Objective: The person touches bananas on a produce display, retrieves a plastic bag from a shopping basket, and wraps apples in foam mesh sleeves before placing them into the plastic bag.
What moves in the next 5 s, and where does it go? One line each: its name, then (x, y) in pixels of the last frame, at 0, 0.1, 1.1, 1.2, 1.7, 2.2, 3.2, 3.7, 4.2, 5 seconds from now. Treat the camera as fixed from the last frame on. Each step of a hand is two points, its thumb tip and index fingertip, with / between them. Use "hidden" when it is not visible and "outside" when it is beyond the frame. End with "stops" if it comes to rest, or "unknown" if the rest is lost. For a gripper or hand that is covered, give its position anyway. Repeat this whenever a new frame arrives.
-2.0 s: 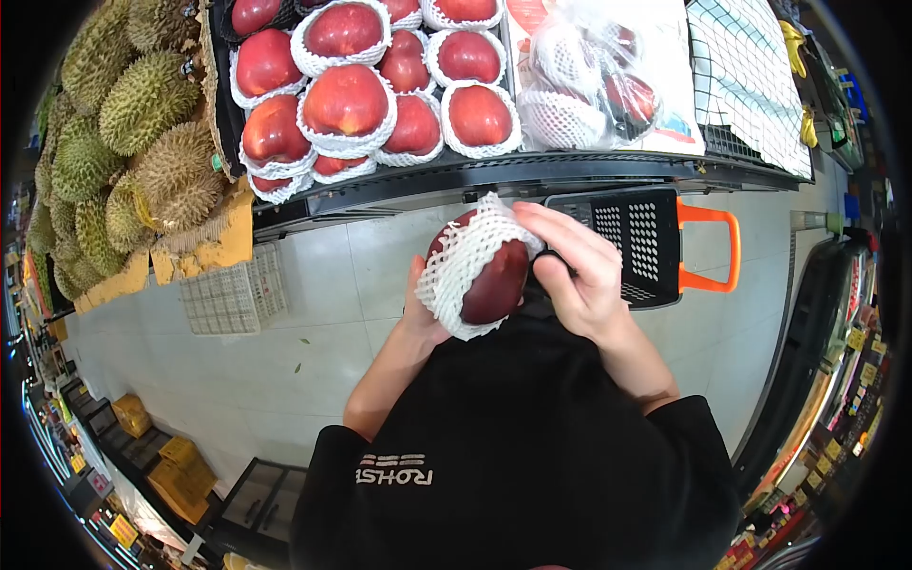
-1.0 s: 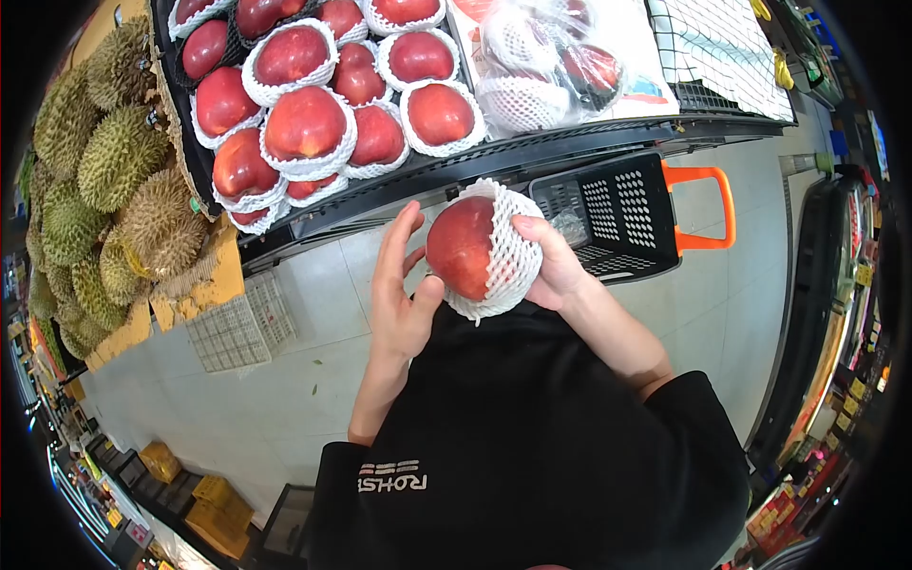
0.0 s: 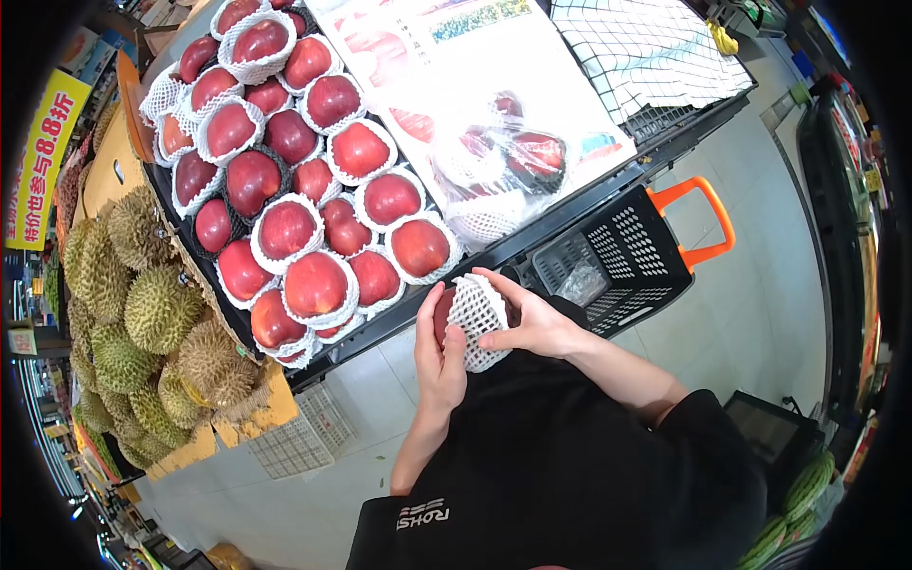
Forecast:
red apple in white foam mesh sleeve: (475, 322) (478, 311) (462, 21) (473, 46) (448, 91) (413, 109) (427, 110) stops
clear plastic bag of apples: (496, 171) (496, 171) (503, 123) (499, 124) (469, 115) (456, 133) (467, 136) (479, 141) (487, 137) (494, 139)
left hand: (453, 324)/(444, 287) (458, 311)/(445, 272) (475, 58)/(477, 43) (470, 65)/(474, 47) (509, 40)/(499, 30) (466, 55)/(460, 50) (438, 105)/(378, 85) (427, 114)/(407, 102) (440, 115)/(411, 100) (468, 134)/(430, 111)
right hand: (480, 344)/(475, 277) (483, 329)/(479, 263) outside/(450, 6) (478, 5)/(445, 29) (453, 48)/(419, 65) (416, 92)/(391, 95) (438, 107)/(406, 79) (454, 84)/(438, 62) (486, 27)/(507, 35) (515, 94)/(524, 71)

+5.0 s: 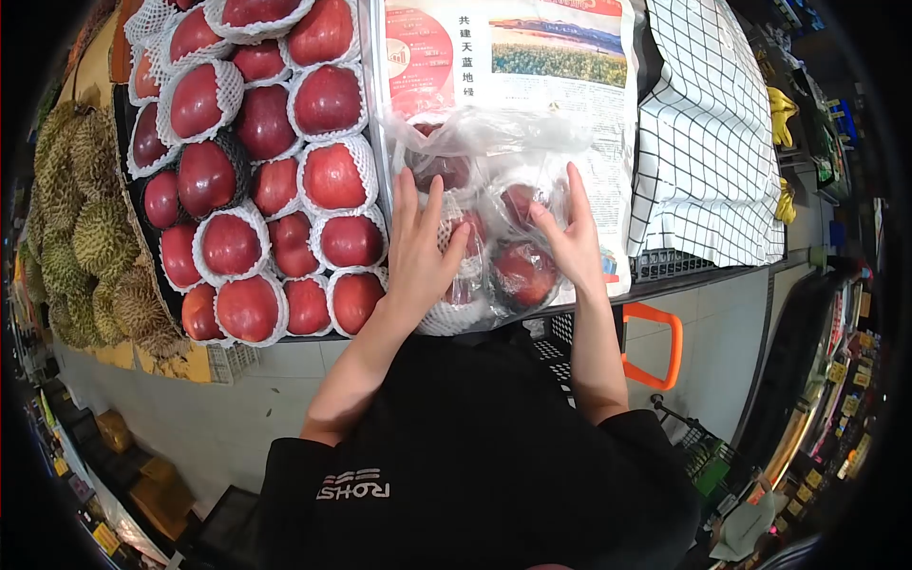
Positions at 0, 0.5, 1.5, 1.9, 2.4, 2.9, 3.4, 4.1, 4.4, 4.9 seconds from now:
red apple in white foam mesh sleeve: (259, 10) (259, 10) (259, 10) (246, 2) (256, 81) (313, 189) (349, 280) (355, 317) (339, 342) (333, 345)
clear plastic bag of apples: (492, 228) (474, 232) (462, 236) stops
left hand: (463, 225)/(434, 177) (457, 232)/(426, 179) (244, 45)/(236, 53) (241, 20)/(231, 30) (250, 101)/(241, 81) (326, 237)/(246, 142) (294, 375)/(300, 178) (343, 408)/(302, 242) (325, 439)/(298, 273) (323, 446)/(294, 262)
right hand: (542, 199)/(570, 167) (517, 218)/(542, 180) (260, 39)/outside (255, 41)/outside (299, 146)/(272, 59) (397, 197)/(380, 141) (385, 354)/(417, 183) (369, 390)/(430, 233) (363, 410)/(390, 260) (360, 413)/(371, 263)

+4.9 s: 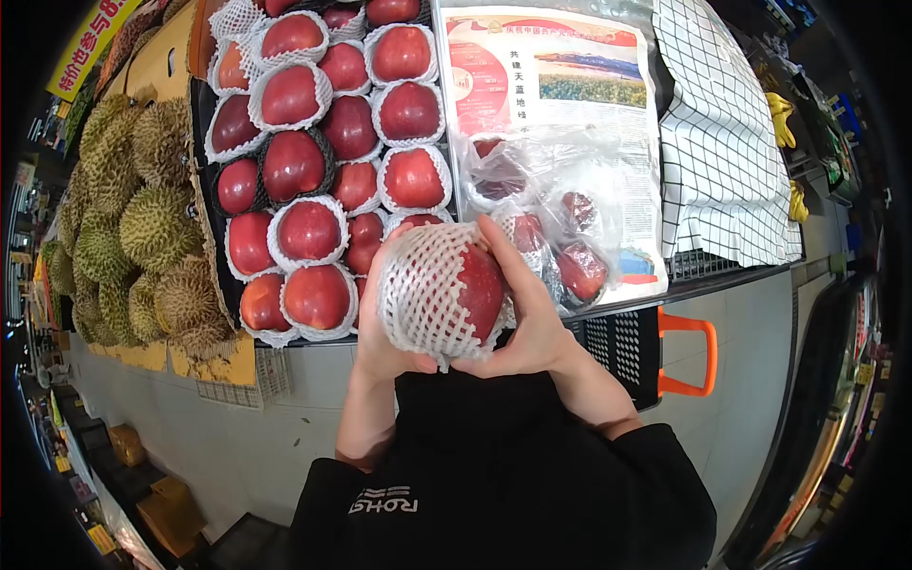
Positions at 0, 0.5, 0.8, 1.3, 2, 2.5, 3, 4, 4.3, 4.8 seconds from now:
red apple in white foam mesh sleeve: (442, 291) (425, 288) (437, 305) (453, 288) (453, 271) (603, 99) (545, 144) (561, 152) stops
clear plastic bag of apples: (544, 225) (544, 225) (544, 225) (544, 225) (544, 225) (544, 225) (562, 213) (558, 213) (556, 217) (544, 229)
left hand: (438, 375)/(399, 226) (338, 270)/(398, 233) (379, 261)/(434, 247) (363, 268)/(423, 244) (447, 297)/(418, 230) (533, 178)/(513, 122) (556, 168)/(562, 153) (546, 145)/(550, 133) (532, 168)/(533, 144) (524, 224)/(484, 177)
right hand: (457, 365)/(482, 216) (480, 313)/(489, 227) (481, 351)/(427, 245) (456, 323)/(450, 214) (470, 304)/(475, 211) (622, 103)/(612, 70) (566, 128)/(532, 117) (567, 169)/(546, 113) (565, 165)/(556, 120) (596, 178)/(595, 175)

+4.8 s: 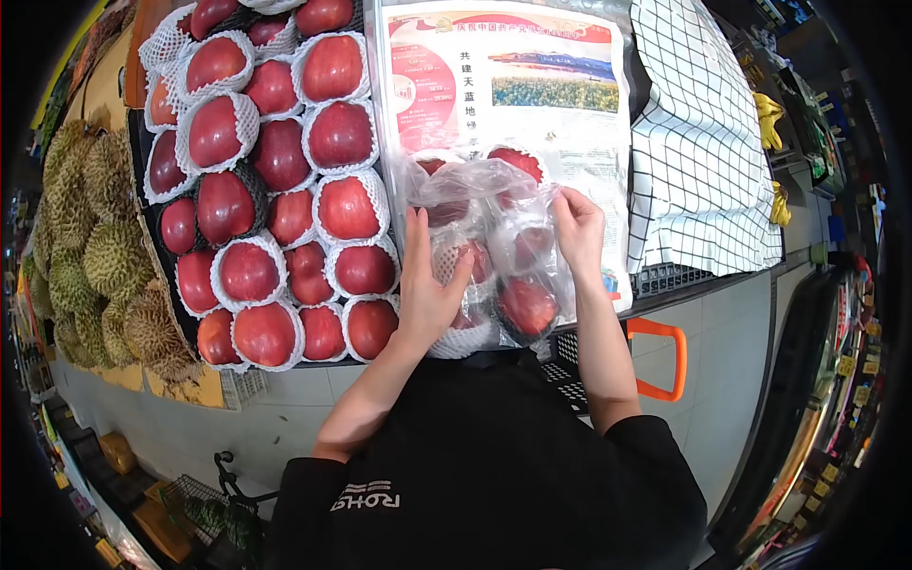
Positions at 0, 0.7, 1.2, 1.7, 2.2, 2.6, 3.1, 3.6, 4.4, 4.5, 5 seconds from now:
red apple in white foam mesh sleeve: outside outside outside outside outside outside outside outside (357, 127) (345, 148) (379, 212)
clear plastic bag of apples: (492, 256) (490, 249) (503, 242) (492, 259) (481, 265) stops
left hand: (465, 259)/(419, 209) (439, 176)/(432, 150) (450, 163)/(451, 152) (440, 207)/(439, 191) (399, 224)/(399, 202) (360, 161)/(357, 137) (247, 16)/(252, 15) (238, 1)/(246, 1) (287, 189)/(254, 112) (281, 233)/(273, 118) (370, 278)/(303, 157)
right hand: (553, 196)/(552, 192) (545, 180)/(546, 167) (605, 112)/(595, 116) (555, 188)/(549, 172) (521, 204)/(531, 176) (483, 167)/(491, 137) (291, 12)/outside (274, 12)/outside (344, 178)/(371, 92) (368, 188)/(371, 112) (381, 279)/(411, 168)

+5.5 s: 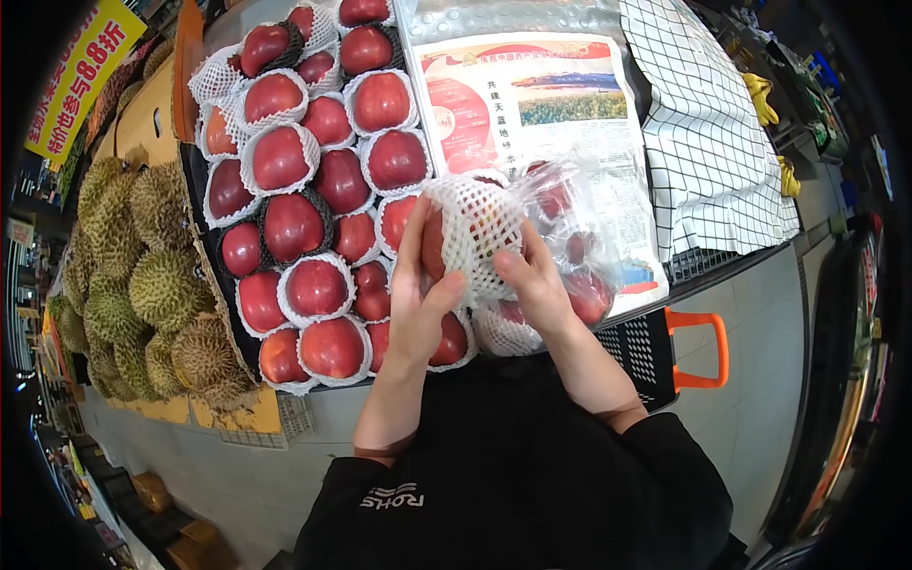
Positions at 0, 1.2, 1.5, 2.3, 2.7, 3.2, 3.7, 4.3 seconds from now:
red apple in white foam mesh sleeve: (473, 239) (567, 134) (511, 150) (564, 279) (564, 279) (564, 279) (564, 279) (557, 282)
clear plastic bag of apples: (549, 259) (544, 270) (550, 272) (534, 264) (529, 274) (531, 263) (538, 259) (534, 266)
left hand: (460, 274)/(421, 197) (507, 212)/(486, 175) (542, 217)/(549, 204) (481, 183)/(479, 162) (493, 238)/(433, 201) (514, 239)/(464, 200) (496, 181)/(489, 158) (548, 275)/(537, 238)
right hand: (488, 260)/(487, 201) (562, 164)/(591, 106) (538, 177)/(514, 103) (562, 186)/(549, 190) (561, 213)/(581, 179) (589, 170)/(577, 165) (589, 164)/(574, 156) (573, 284)/(579, 236)

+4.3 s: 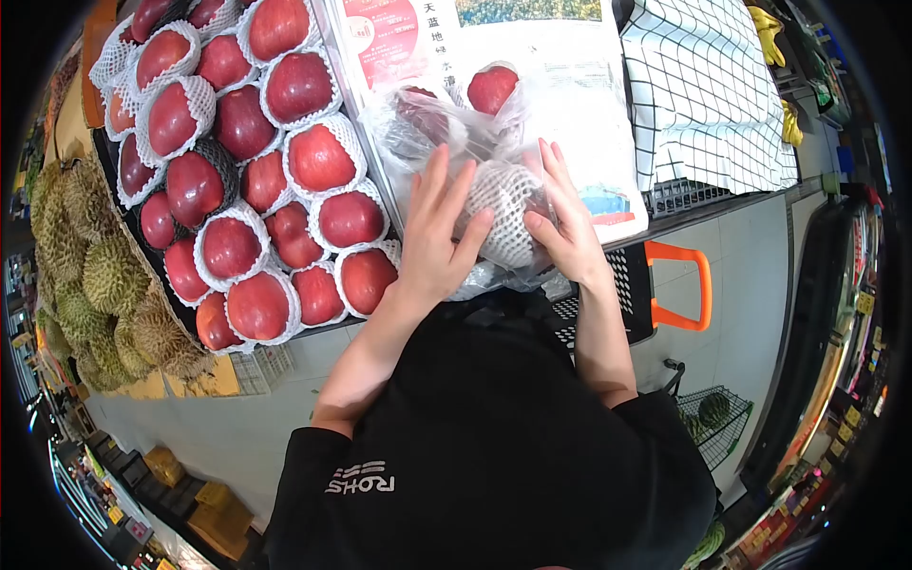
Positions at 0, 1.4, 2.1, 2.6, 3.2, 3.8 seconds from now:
red apple in white foam mesh sleeve: (503, 214) (495, 228) (484, 218) (493, 238) (493, 225) (493, 225)
clear plastic bag of apples: (477, 192) (462, 209) (461, 235) (470, 247) (480, 199) (484, 185)
left hand: (482, 210)/(467, 163) (463, 297)/(457, 275) (434, 430)/(423, 416) (442, 439)/(433, 423) (429, 402)/(416, 381) (442, 129)/(363, 100)
right hand: (520, 219)/(528, 158) (506, 236)/(512, 176) (493, 267)/(522, 211) (500, 262)/(505, 245) (526, 183)/(553, 146) (501, 72)/(496, 71)

